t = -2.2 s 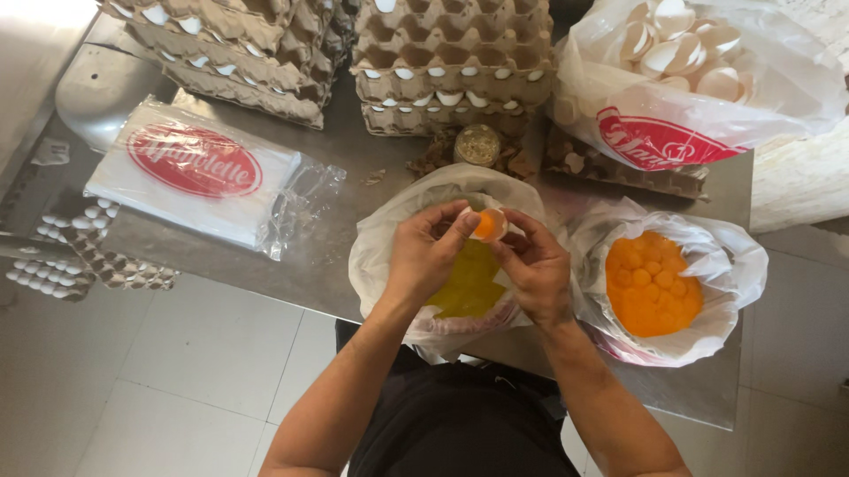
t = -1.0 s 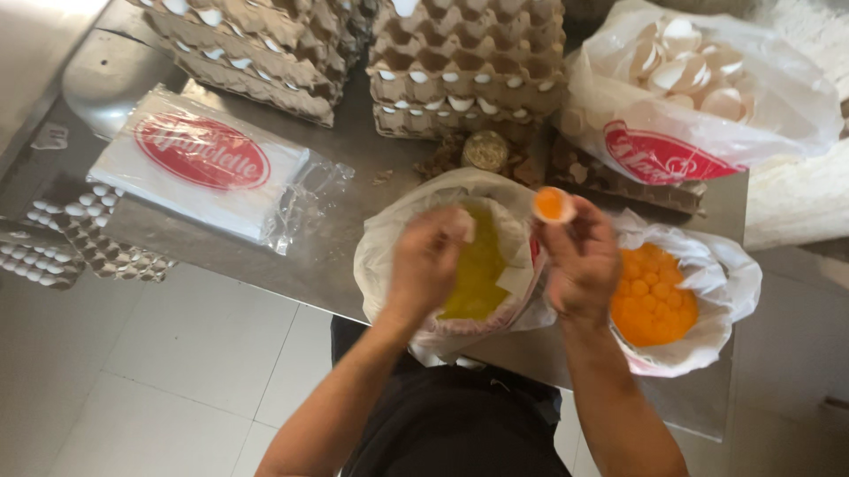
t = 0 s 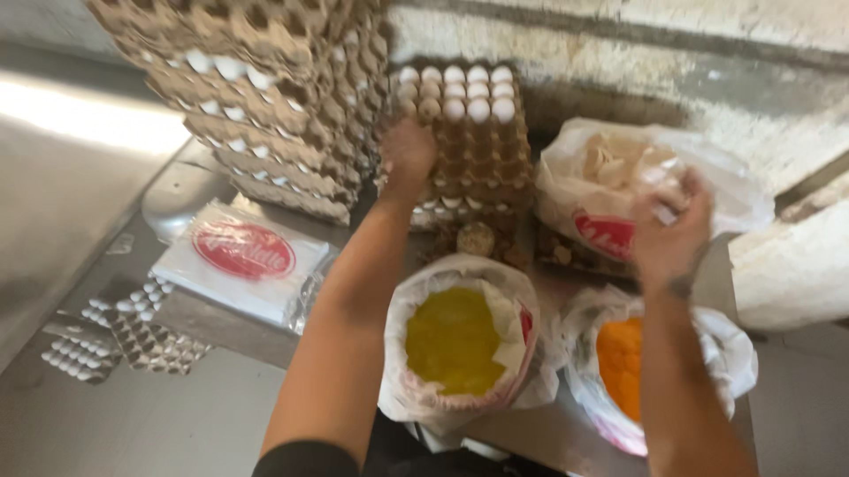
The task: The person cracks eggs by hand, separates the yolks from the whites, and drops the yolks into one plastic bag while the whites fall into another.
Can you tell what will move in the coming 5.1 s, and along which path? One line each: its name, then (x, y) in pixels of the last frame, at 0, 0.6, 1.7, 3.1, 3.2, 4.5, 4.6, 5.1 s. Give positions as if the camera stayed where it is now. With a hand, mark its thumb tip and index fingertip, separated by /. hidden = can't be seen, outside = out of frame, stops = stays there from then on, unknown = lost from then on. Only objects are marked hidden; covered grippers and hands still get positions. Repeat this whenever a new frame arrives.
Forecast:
white egg: (448, 187) (501, 231) (488, 291) (494, 308) (496, 307) (500, 298) (501, 300) (480, 311)
left hand: (431, 127)/(415, 137) (509, 239)/(508, 228) (478, 304)/(472, 274) (499, 309)/(493, 302) (499, 308)/(495, 302) (459, 283)/(457, 270) (460, 289)/(453, 268) (465, 318)/(467, 299)
right hand: (640, 191)/(679, 170) (527, 255)/(506, 250) (519, 285)/(497, 281) (500, 320)/(498, 296) (500, 319)/(500, 296) (502, 319)/(514, 292) (504, 321)/(516, 293) (505, 326)/(509, 305)

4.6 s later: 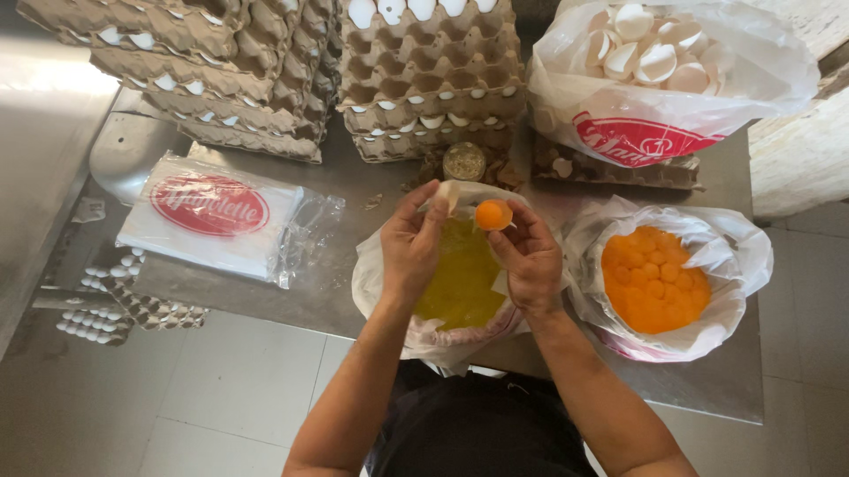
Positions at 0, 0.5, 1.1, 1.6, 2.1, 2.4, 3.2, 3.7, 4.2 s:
white egg: (490, 212) (469, 227) (466, 236) (450, 224) (453, 223) (480, 224) (696, 193) (690, 44) hidden
left hand: (442, 207)/(433, 184) (452, 237)/(453, 216) (447, 239)/(445, 225) (436, 219)/(439, 205) (439, 215)/(445, 202) (472, 215)/(482, 203) (603, 240)/(576, 187) (345, 284)/(332, 266) (345, 280)/(326, 263)
right hand: (495, 235)/(507, 203) (495, 241)/(498, 216) (476, 253)/(484, 221) (476, 274)/(519, 221) (460, 290)/(515, 220) (503, 281)/(541, 230) (710, 219)/(724, 202) (499, 62)/(506, 30) (459, 1)/outside

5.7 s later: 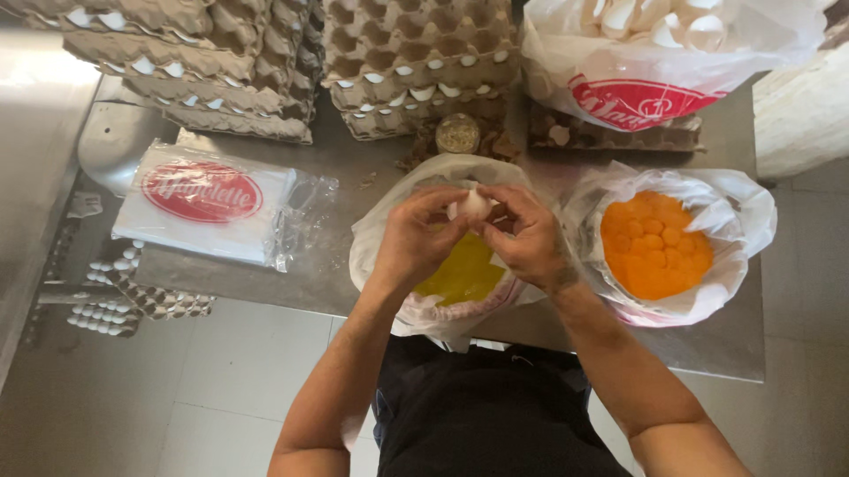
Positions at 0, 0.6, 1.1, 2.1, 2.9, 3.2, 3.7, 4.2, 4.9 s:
white egg: (472, 207) (477, 210) (484, 206) (474, 211) (475, 191) (478, 182) (626, 206) (776, 41) hidden
left hand: (471, 218)/(470, 192) (471, 204)/(471, 190) (430, 198)/(441, 189) (441, 231)/(428, 201) (466, 250)/(422, 179) (448, 236)/(425, 192) (382, 224)/(354, 200) (345, 266)/(332, 249) (345, 270)/(330, 251)
right hand: (477, 225)/(478, 190) (489, 221)/(485, 194) (503, 223)/(501, 192) (487, 227)/(488, 195) (485, 208)/(485, 175) (487, 200)/(489, 170) (624, 222)/(645, 188) (750, 61)/(813, 20) outside

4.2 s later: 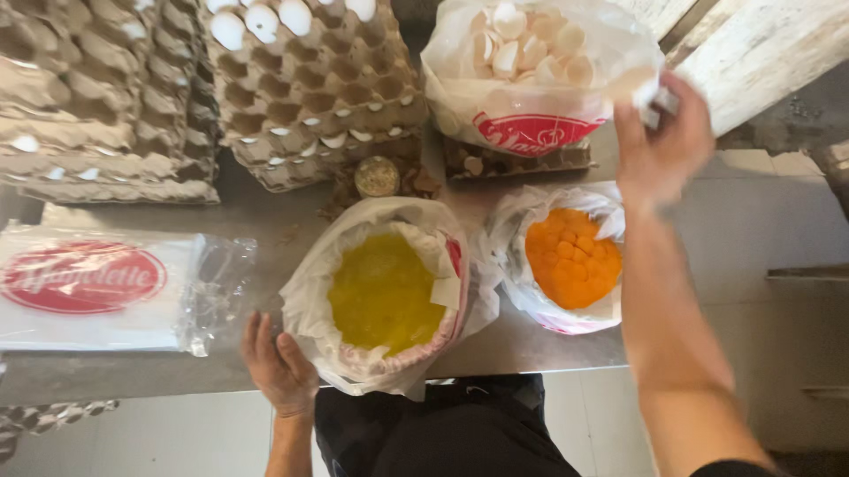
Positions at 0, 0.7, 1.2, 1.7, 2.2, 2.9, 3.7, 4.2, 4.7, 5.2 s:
white egg: (361, 5) outside (404, 158) (412, 173) (403, 250) (417, 245) (411, 256) (396, 261) (398, 259) (397, 253)
left hand: (283, 332)/(265, 316) (283, 336)/(263, 318) (286, 333)/(266, 315) (284, 333)/(264, 316) (405, 258)/(395, 221) (417, 247)/(408, 227) (400, 269)/(393, 248) (379, 265)/(384, 249) (376, 281)/(357, 255) (389, 288)/(367, 261)
right hand: (620, 107)/(659, 77) (361, 20)/outside (406, 167)/(413, 142) (411, 179)/(425, 156) (430, 223)/(407, 229) (419, 258)/(416, 231) (429, 268)/(425, 235) (424, 271)/(421, 240) (424, 261)/(416, 233) (428, 246)/(412, 220)

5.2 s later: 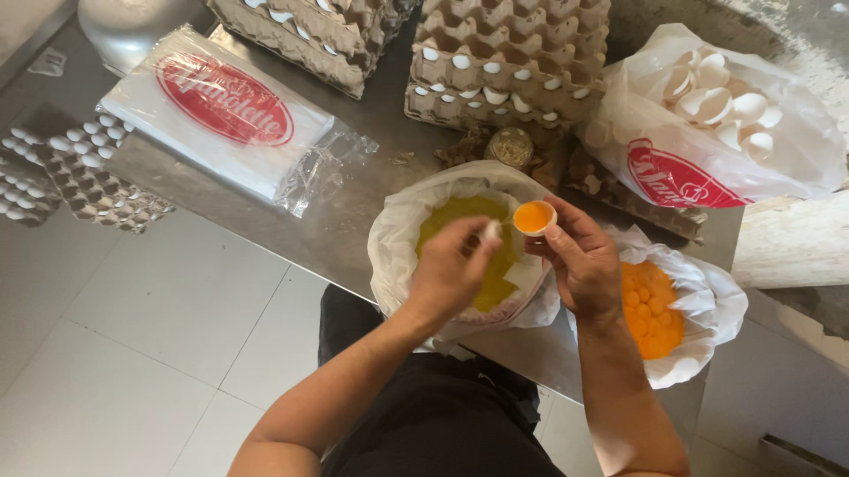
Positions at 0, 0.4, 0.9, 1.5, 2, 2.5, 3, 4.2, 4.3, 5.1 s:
white egg: (533, 219) (503, 221) (522, 221) (539, 215) (671, 298) (776, 167) hidden hidden hidden hidden
white egg: outside outside outside outside outside outside outside (556, 149) (556, 156) (534, 226)
left hand: (503, 247)/(491, 214) (487, 221)/(489, 207) (491, 218)/(482, 195) (516, 261)/(510, 204) (540, 231)/(535, 210) (553, 187)/(545, 156) (362, 228)/(352, 202) (362, 231)/(351, 212) (363, 231)/(352, 211) (542, 238)/(544, 214)
right hand: (554, 228)/(548, 199) (536, 238)/(552, 204) (534, 238)/(536, 209) (547, 234)/(551, 206) (645, 305)/(679, 290) (757, 186)/(802, 178) (693, 54)/(720, 31) (549, 158)/(569, 137) (550, 165)/(569, 145) (534, 243)/(544, 213)

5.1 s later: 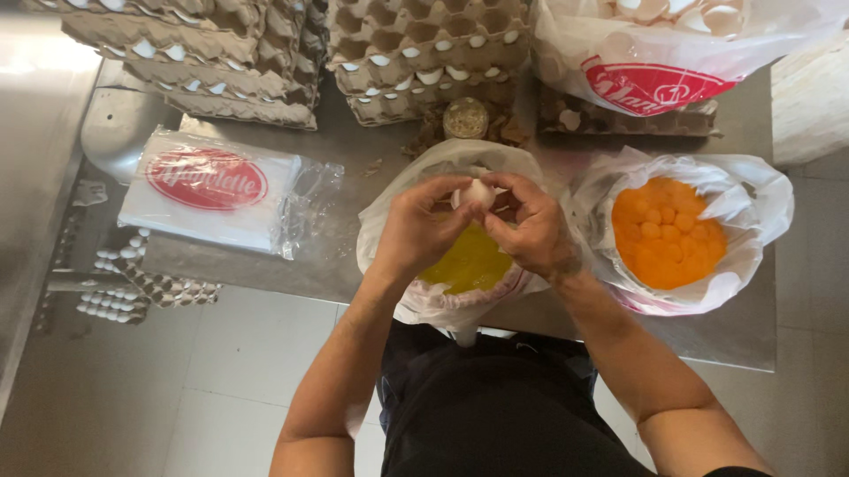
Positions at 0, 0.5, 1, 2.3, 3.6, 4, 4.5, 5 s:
white egg: (475, 196) (477, 195) (482, 195) (486, 191) (470, 197) (483, 179) (468, 175) (527, 170)
left hand: (476, 207)/(473, 182) (477, 200)/(470, 180) (482, 197)/(476, 179) (429, 174)/(437, 165) (439, 200)/(436, 177) (451, 220)/(442, 194) (485, 243)/(419, 180) (448, 228)/(432, 200)
right hand: (479, 213)/(482, 179) (482, 207)/(483, 178) (490, 208)/(487, 180) (499, 208)/(500, 177) (483, 215)/(494, 181) (493, 197)/(501, 160) (477, 193)/(489, 156) (541, 188)/(551, 159)

